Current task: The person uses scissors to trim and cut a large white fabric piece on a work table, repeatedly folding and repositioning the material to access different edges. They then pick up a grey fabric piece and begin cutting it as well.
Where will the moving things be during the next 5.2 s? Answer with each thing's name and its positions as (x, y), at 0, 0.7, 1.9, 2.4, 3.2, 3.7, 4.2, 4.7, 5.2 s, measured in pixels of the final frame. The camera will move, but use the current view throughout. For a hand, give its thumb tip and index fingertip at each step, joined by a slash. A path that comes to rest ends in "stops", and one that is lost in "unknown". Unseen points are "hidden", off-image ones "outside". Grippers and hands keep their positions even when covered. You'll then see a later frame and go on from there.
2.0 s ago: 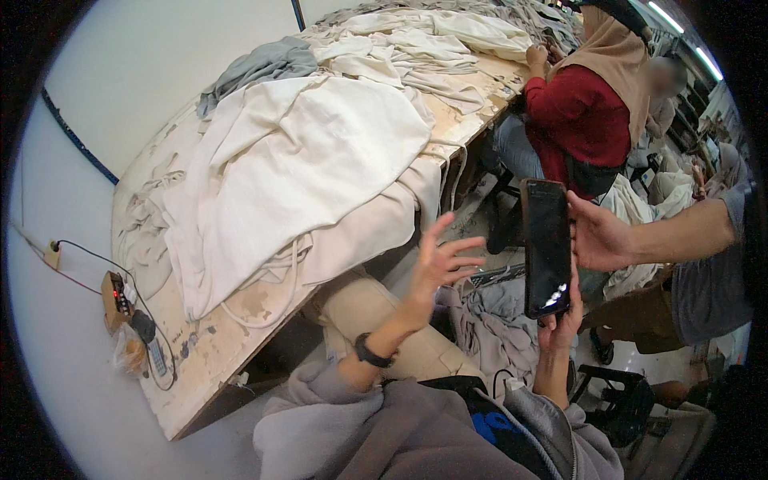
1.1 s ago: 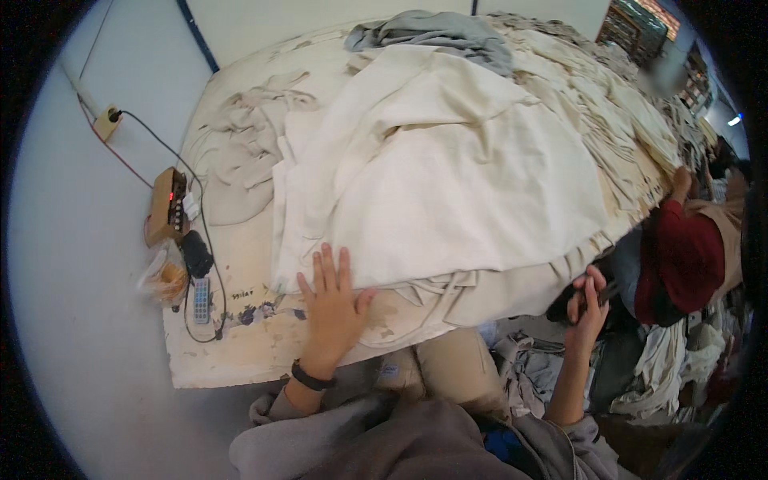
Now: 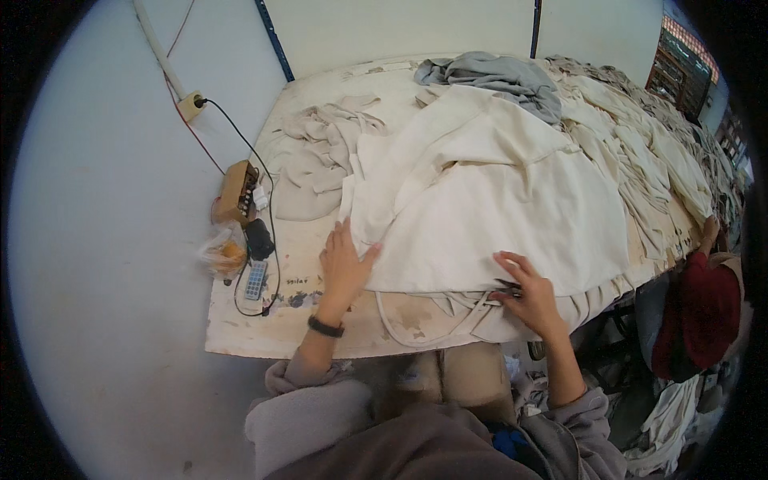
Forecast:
small black thread snips: (510, 288) (516, 291) (469, 298) (460, 302) (476, 320) (426, 343) (422, 342) (421, 340) (447, 349)
large white fabric garment: (492, 204) (480, 221) (470, 221) (474, 220) (463, 223) (460, 226) stops
left hand: (371, 243)/(346, 221) (377, 240)/(357, 211) (375, 239)/(391, 246) (404, 300)/(401, 283) (398, 336)/(394, 335) (407, 343)/(405, 341) (408, 345)/(405, 342) (410, 344)/(407, 342) (310, 309)/(299, 299)
right hand: (501, 294)/(502, 265) (494, 305)/(487, 286) (439, 294)/(445, 271) (426, 303)/(429, 296) (452, 320)/(450, 305) (427, 335)/(415, 338) (422, 337)/(412, 338) (417, 333)/(409, 335) (427, 358)/(421, 338)

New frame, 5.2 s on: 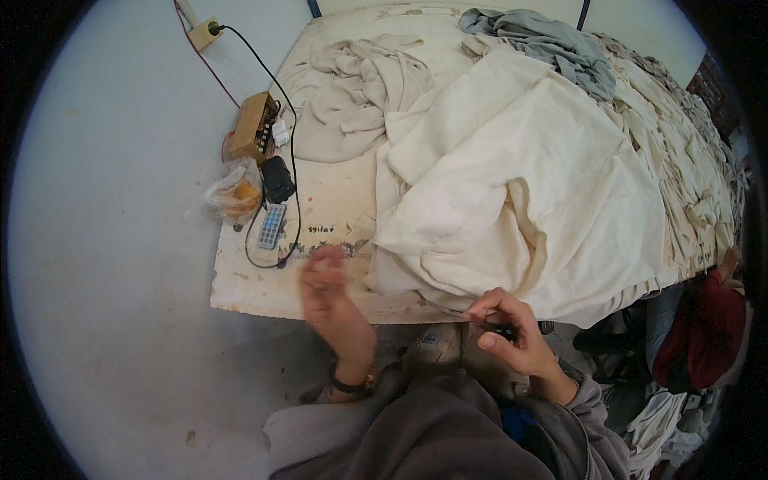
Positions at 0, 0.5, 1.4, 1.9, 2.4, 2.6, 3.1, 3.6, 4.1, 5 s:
small black thread snips: (498, 329) (506, 318) (492, 347) (531, 304) (532, 285) (556, 321) (515, 284) (514, 283) (544, 297) (528, 281)
left hand: (342, 269)/(329, 255) (448, 257)/(430, 219) (351, 218)/(349, 198) (487, 253)/(481, 252) (486, 287)/(487, 277) (486, 286)/(485, 282) (489, 294)/(491, 283) (489, 294)/(487, 284) (488, 295)/(493, 274) (485, 299)/(484, 284)
right hand: (477, 338)/(469, 312) (494, 328)/(481, 298) (486, 352)/(460, 329) (511, 299)/(504, 270) (502, 274)/(507, 274) (549, 343)/(528, 320) (509, 296)/(517, 270) (508, 292)/(513, 271) (507, 291)/(509, 274) (493, 279)/(500, 252)

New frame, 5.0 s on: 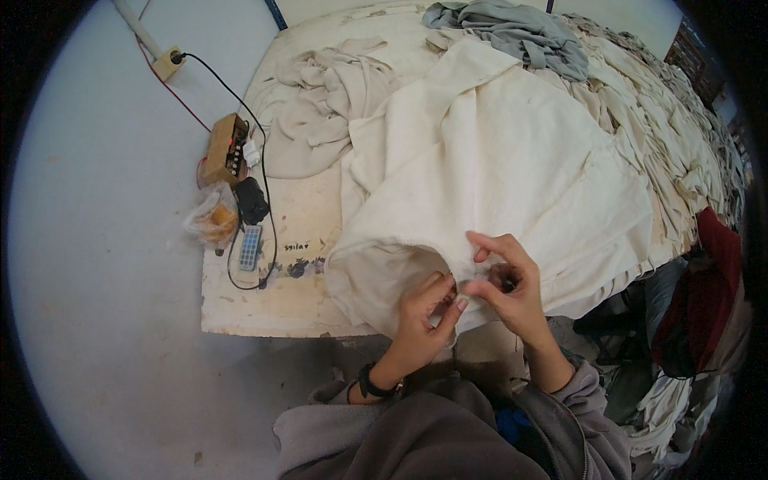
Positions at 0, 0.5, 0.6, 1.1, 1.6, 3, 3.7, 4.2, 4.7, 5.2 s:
small black thread snips: (505, 281) (550, 344) (532, 321) (523, 341) (486, 290) (540, 295) (587, 321) (541, 246) (540, 247) (530, 256)
large white fabric garment: (496, 186) (495, 186) (494, 187) (495, 188) (495, 189) (451, 204) stops
left hand: (464, 302)/(461, 287) (462, 301)/(463, 288) (461, 302)/(460, 289) (460, 303)/(461, 294) (461, 304)/(459, 292) (270, 280)/(252, 267) (283, 290)/(279, 275) (431, 262)/(430, 243) (397, 235)/(399, 245) (422, 248)/(419, 250)
right hand: (468, 283)/(473, 253) (520, 372)/(530, 372) (493, 345)/(495, 325) (490, 360)/(493, 341) (479, 296)/(485, 280) (534, 298)/(521, 272) (578, 325)/(572, 309) (536, 247)/(528, 227) (538, 250)/(532, 230) (516, 259)/(525, 243)

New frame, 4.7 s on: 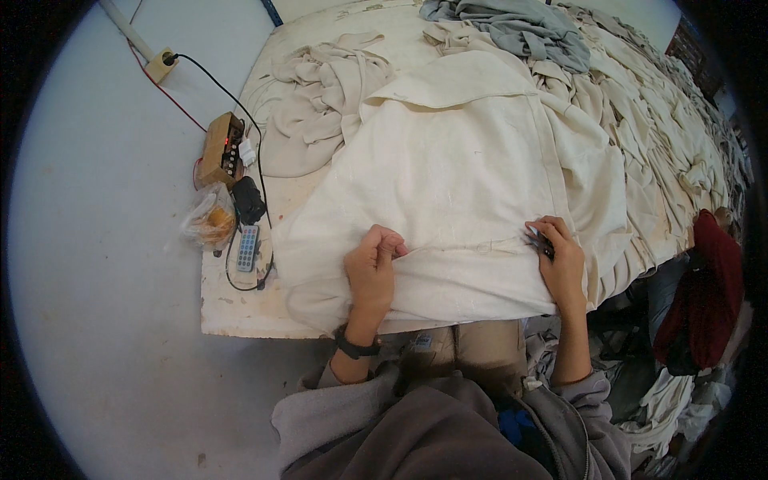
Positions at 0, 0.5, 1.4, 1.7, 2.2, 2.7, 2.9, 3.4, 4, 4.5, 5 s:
small black thread snips: (542, 244) (533, 254) (515, 255) (501, 244) (479, 274) (549, 259) (491, 261) (503, 260) (568, 286) (571, 352) (569, 278)
left hand: (396, 234)/(399, 244) (421, 248)/(417, 250) (456, 326)/(462, 312) (440, 254)/(436, 251) (442, 253)/(443, 255) (441, 255)/(445, 254) (441, 254)/(445, 254) (438, 255)/(440, 256) (442, 267)/(444, 259) (425, 265)/(432, 258) (498, 266)/(493, 251)
right hand: (540, 246)/(535, 226) (518, 258)/(527, 241) (485, 256)/(493, 230) (482, 248)/(485, 239) (473, 269)/(459, 245) (510, 262)/(503, 270) (470, 257)/(470, 252) (487, 269)/(488, 243) (538, 293)/(538, 287) (578, 372)/(554, 366) (566, 283)/(566, 262)

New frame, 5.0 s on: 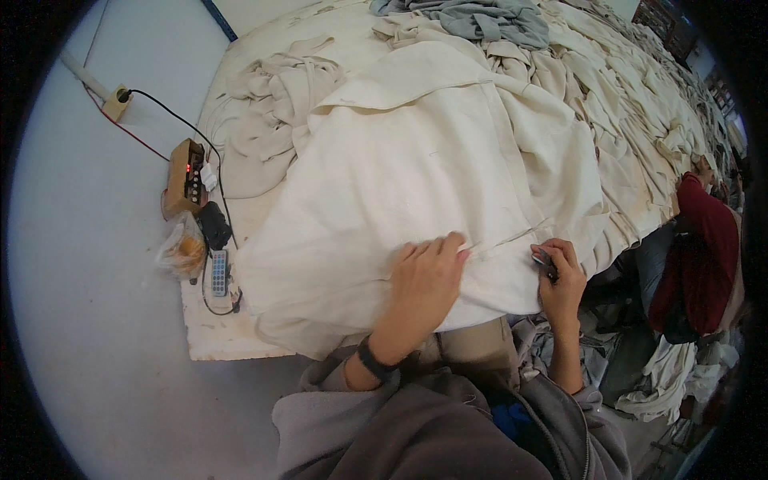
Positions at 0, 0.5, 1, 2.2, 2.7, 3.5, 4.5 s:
small black thread snips: (546, 264) (548, 268) (547, 267) (531, 246) (527, 248) (534, 213) (588, 225)
large white fabric garment: (414, 198) (420, 196) (419, 198) (414, 198) (417, 198) (412, 197) (470, 210)
left hand: (465, 263)/(459, 247) (477, 236)/(475, 223) (463, 221)/(464, 222) (464, 219)/(466, 217) (470, 234)/(470, 233) (471, 225)/(467, 224) (374, 302)/(354, 285)
right hand: (543, 269)/(541, 249) (543, 268)/(539, 249) (543, 268)/(539, 249) (522, 239)/(527, 231) (514, 245)/(521, 233) (522, 216)/(537, 203) (585, 221)/(584, 197)

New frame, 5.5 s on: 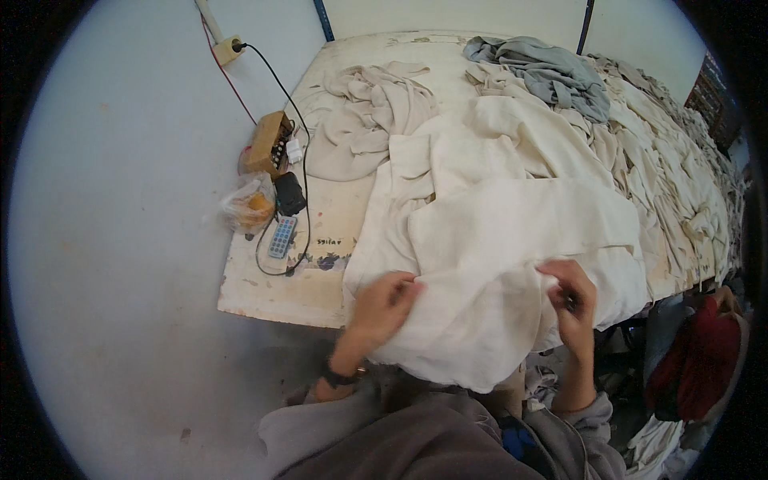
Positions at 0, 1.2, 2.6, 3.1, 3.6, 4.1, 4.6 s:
small black thread snips: (568, 300) (505, 302) (561, 261) (548, 266) (619, 216) (663, 230) (662, 272)
large white fabric garment: (504, 254) (493, 248) (505, 258) (519, 255) (517, 253) (528, 252) (526, 262)
left hand: (419, 285)/(409, 283) (385, 207)/(385, 206) (412, 326)/(407, 319) (429, 241)/(416, 224) (390, 256)/(378, 255) (361, 233)/(354, 233) (478, 239)/(472, 205)
right hand: (544, 294)/(543, 269) (508, 305)/(490, 279) (561, 266)/(554, 241) (554, 273)/(545, 251) (622, 222)/(617, 201) (659, 222)/(660, 210) (660, 261)/(660, 254)

